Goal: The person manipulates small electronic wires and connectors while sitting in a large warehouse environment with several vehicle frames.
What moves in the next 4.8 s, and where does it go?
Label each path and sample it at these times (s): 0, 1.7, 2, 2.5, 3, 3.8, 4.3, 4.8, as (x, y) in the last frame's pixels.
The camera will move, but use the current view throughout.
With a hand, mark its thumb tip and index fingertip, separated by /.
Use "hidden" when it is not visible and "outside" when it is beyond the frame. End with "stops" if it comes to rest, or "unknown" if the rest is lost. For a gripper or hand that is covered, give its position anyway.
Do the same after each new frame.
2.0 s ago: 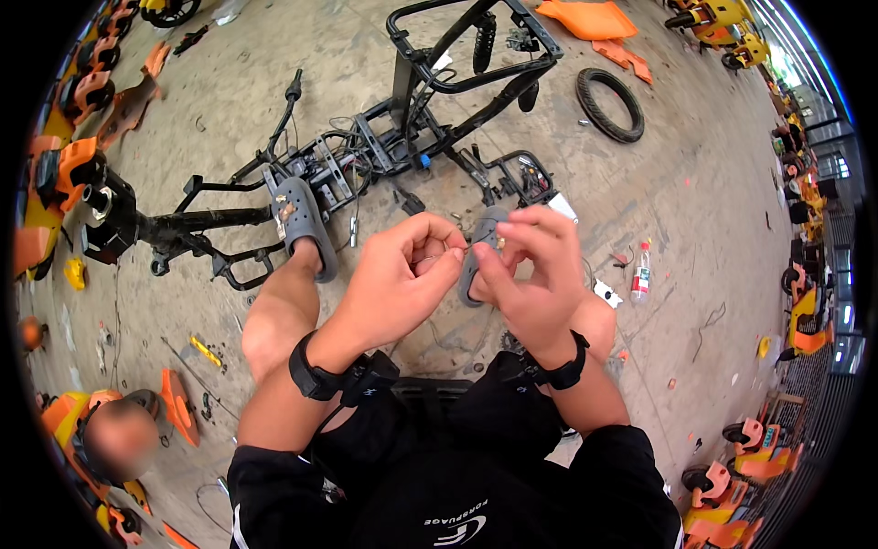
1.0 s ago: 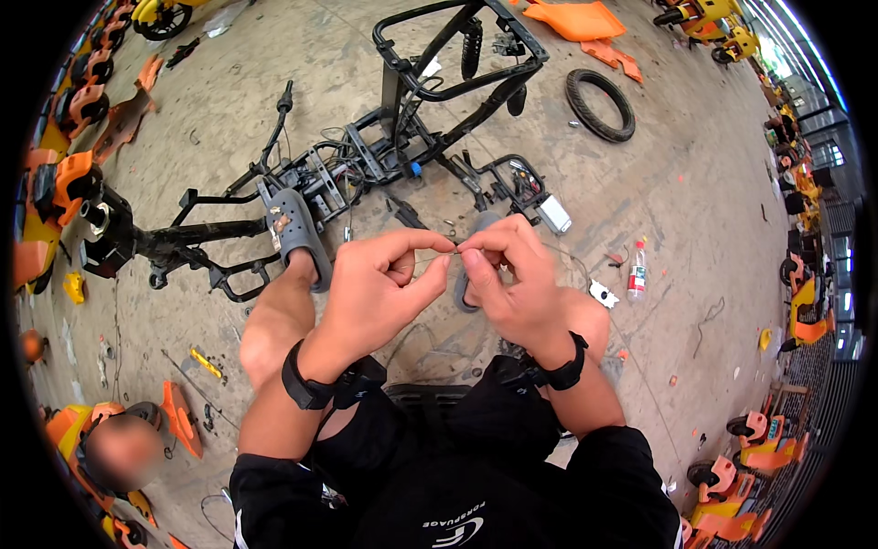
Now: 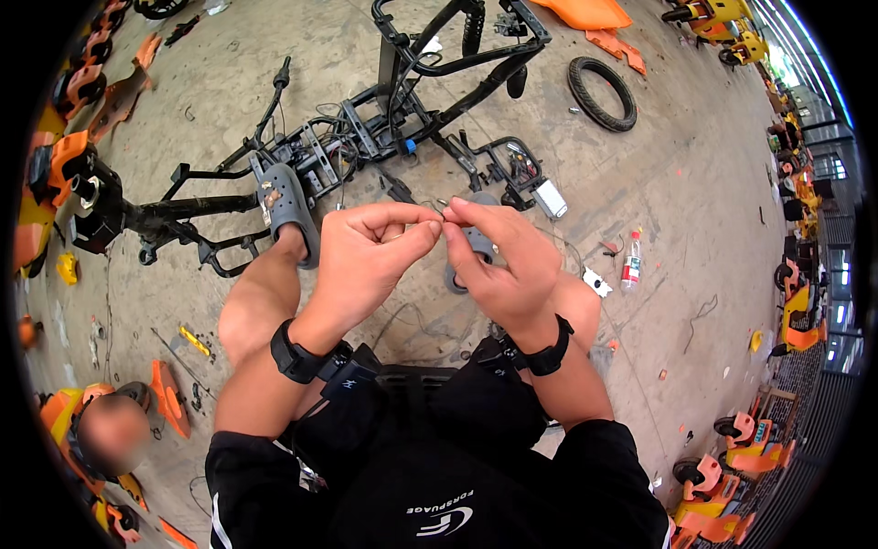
thin metal wire: (442, 217) (442, 232) (440, 229) (431, 243) (426, 235) (431, 240) (446, 212) (474, 191)
right hand: (454, 224)/(460, 200) (451, 236)/(454, 208) (452, 237)/(452, 208) (442, 252)/(434, 214) (458, 253)/(453, 205) (439, 245)/(439, 230) (492, 211)/(492, 203) (586, 174)/(578, 167)

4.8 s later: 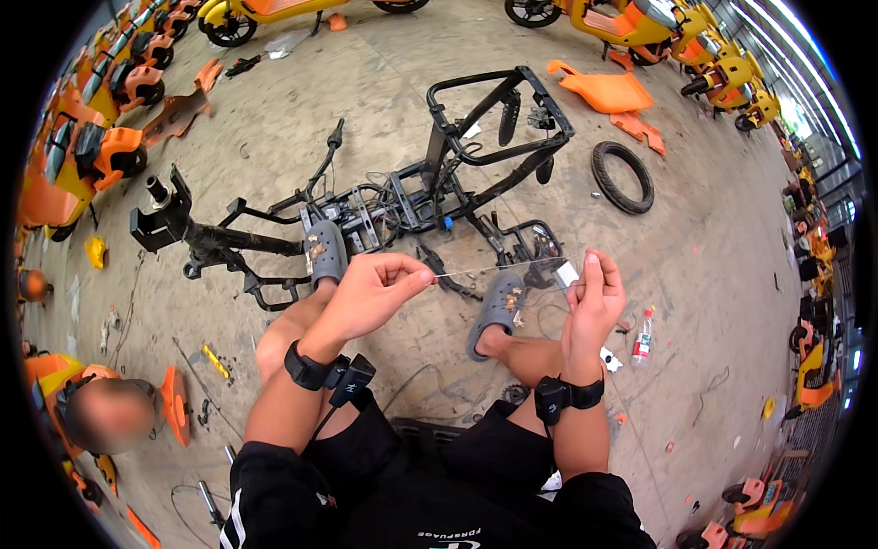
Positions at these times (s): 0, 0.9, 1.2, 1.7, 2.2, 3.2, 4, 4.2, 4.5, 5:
thin metal wire: (502, 266) (511, 267) (491, 279) (494, 294) (487, 291) (464, 295) (467, 291) (461, 292) (468, 293) (458, 288)
left hand: (430, 274)/(433, 281) (428, 259)/(430, 223) (485, 293)/(494, 266) (480, 300)/(486, 292) (478, 299)/(480, 293) (454, 299)/(457, 301) (460, 300)/(459, 301) (458, 301)/(458, 299) (464, 300)/(468, 300) (457, 292)/(470, 297)
right hand: (592, 255)/(587, 250) (525, 275)/(525, 267) (496, 290)/(498, 277) (503, 292)/(510, 276) (488, 297)/(507, 269) (473, 296)/(476, 273) (472, 295)/(475, 276) (470, 295)/(472, 277) (474, 297)/(477, 279) (469, 289)/(474, 271)

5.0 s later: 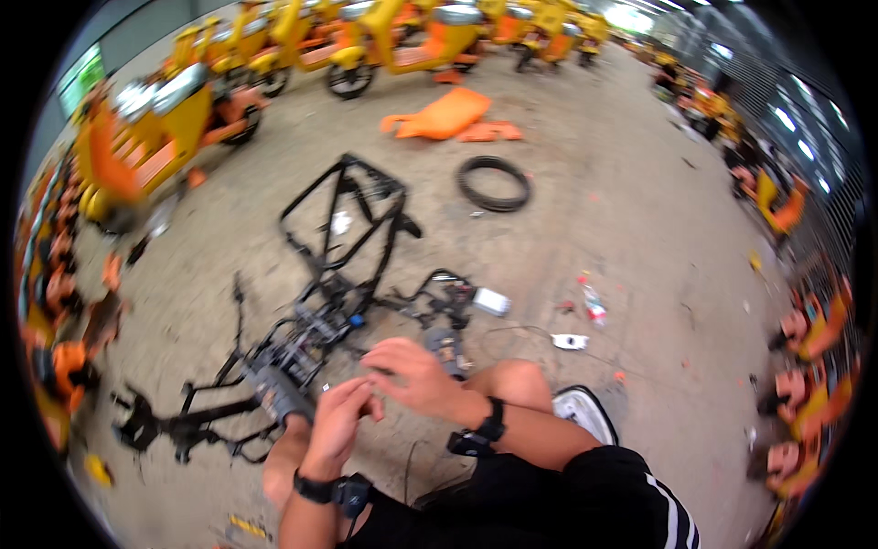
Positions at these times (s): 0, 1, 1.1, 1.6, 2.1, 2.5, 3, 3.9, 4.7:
thin metal wire: (368, 380) (354, 391) (353, 391) (355, 389) (361, 397) (357, 395) (364, 393) (373, 393) (362, 391)
left hand: (368, 384)/(383, 381) (348, 390)/(358, 400) (347, 391)/(356, 402) (355, 393)/(368, 396) (362, 401)/(375, 404) (360, 397)/(372, 401) (363, 395)/(375, 399) (375, 400)/(386, 395) (364, 395)/(367, 397)
right hand: (375, 376)/(371, 361) (361, 392)/(359, 382) (361, 394)/(360, 384) (365, 390)/(361, 380) (373, 396)/(365, 385) (370, 396)/(365, 386) (371, 391)/(364, 384) (378, 391)/(371, 382) (371, 392)/(364, 384)

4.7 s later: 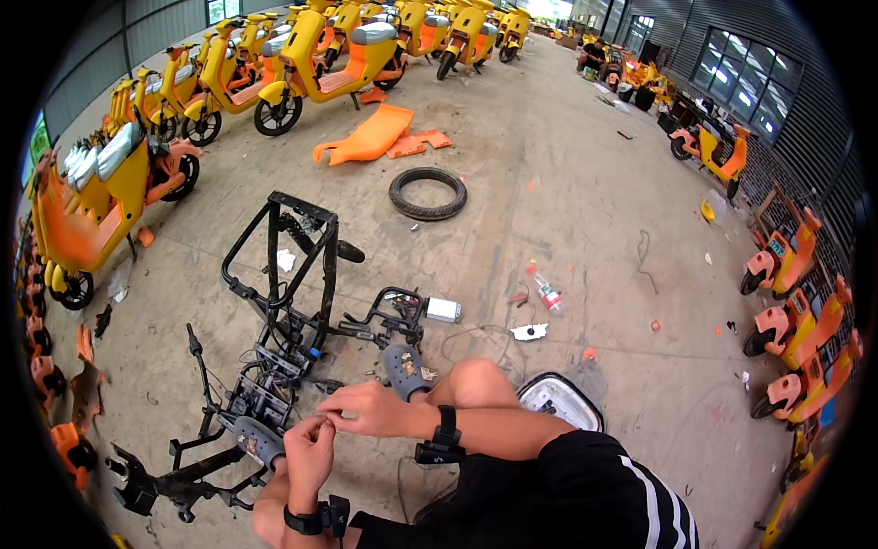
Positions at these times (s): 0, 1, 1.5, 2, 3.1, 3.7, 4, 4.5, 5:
thin metal wire: (327, 416) (323, 415) (324, 417) (322, 417) (327, 398) (328, 401) (329, 399) (329, 404) (336, 413)
left hand: (329, 419)/(334, 421) (328, 419)/(333, 423) (326, 419)/(330, 425) (327, 421)/(331, 427) (332, 408)/(335, 400) (329, 411)/(332, 403) (328, 408)/(331, 400) (332, 414)/(333, 407) (336, 424)/(338, 420)
right hand: (333, 415)/(325, 408) (332, 415)/(323, 408) (331, 416)/(320, 408) (330, 416)/(318, 407) (337, 398)/(326, 389) (333, 399)/(321, 388) (337, 397)/(325, 382) (336, 408)/(320, 391) (342, 416)/(319, 397)

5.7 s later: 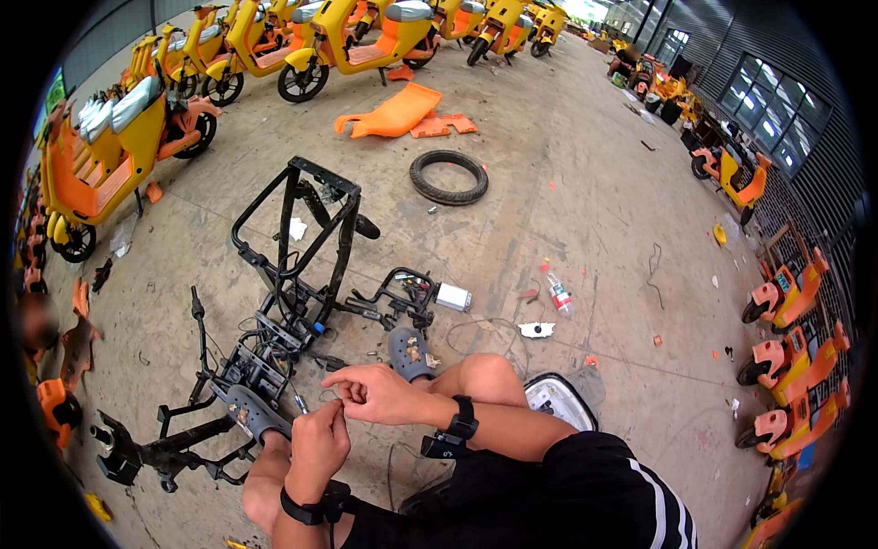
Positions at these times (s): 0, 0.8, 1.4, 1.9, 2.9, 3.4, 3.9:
thin metal wire: (340, 399) (330, 396) (330, 399) (331, 396) (334, 395) (332, 395) (330, 382)
left hand: (339, 410)/(342, 406) (331, 404)/(328, 401) (330, 404)/(328, 395) (329, 406)/(325, 398) (332, 405)/(331, 393) (328, 401)/(327, 396) (310, 402)/(310, 401)
right hand: (347, 405)/(326, 384) (339, 402)/(333, 394) (341, 401)/(338, 395) (341, 398)/(338, 390) (342, 402)/(340, 395) (341, 397)/(342, 390) (354, 366)/(356, 366)

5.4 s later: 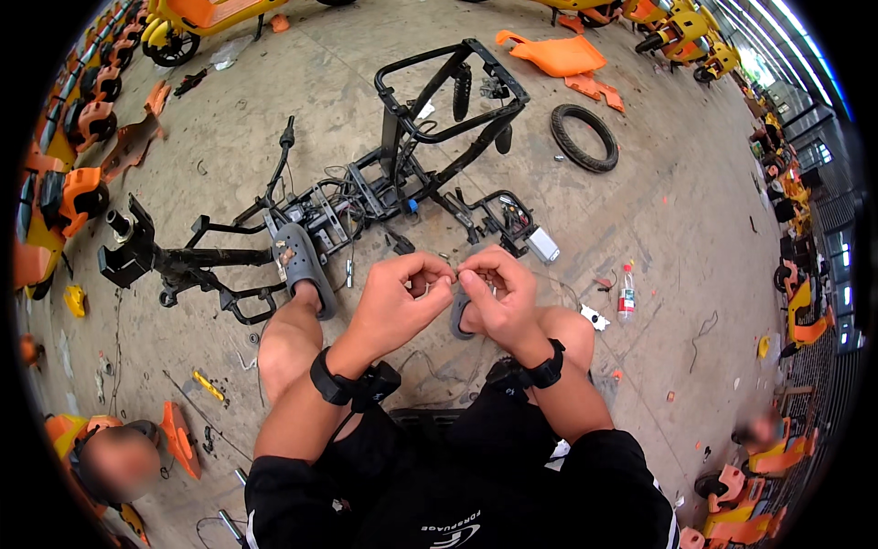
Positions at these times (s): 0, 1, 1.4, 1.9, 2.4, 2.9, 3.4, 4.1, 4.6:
left hand: (447, 280)/(448, 278) (439, 276)/(438, 276) (439, 281)/(443, 275) (443, 287)/(447, 279) (442, 286)/(448, 276) (444, 291)/(453, 280) (445, 285)/(452, 274) (442, 300)/(450, 292) (451, 298)/(458, 290)
right hand: (462, 275)/(462, 269) (454, 284)/(460, 264) (457, 278)/(465, 254) (454, 278)/(462, 256) (456, 281)/(466, 248) (460, 283)/(465, 252) (458, 284)/(467, 251) (451, 295)/(450, 253) (458, 294)/(464, 244)

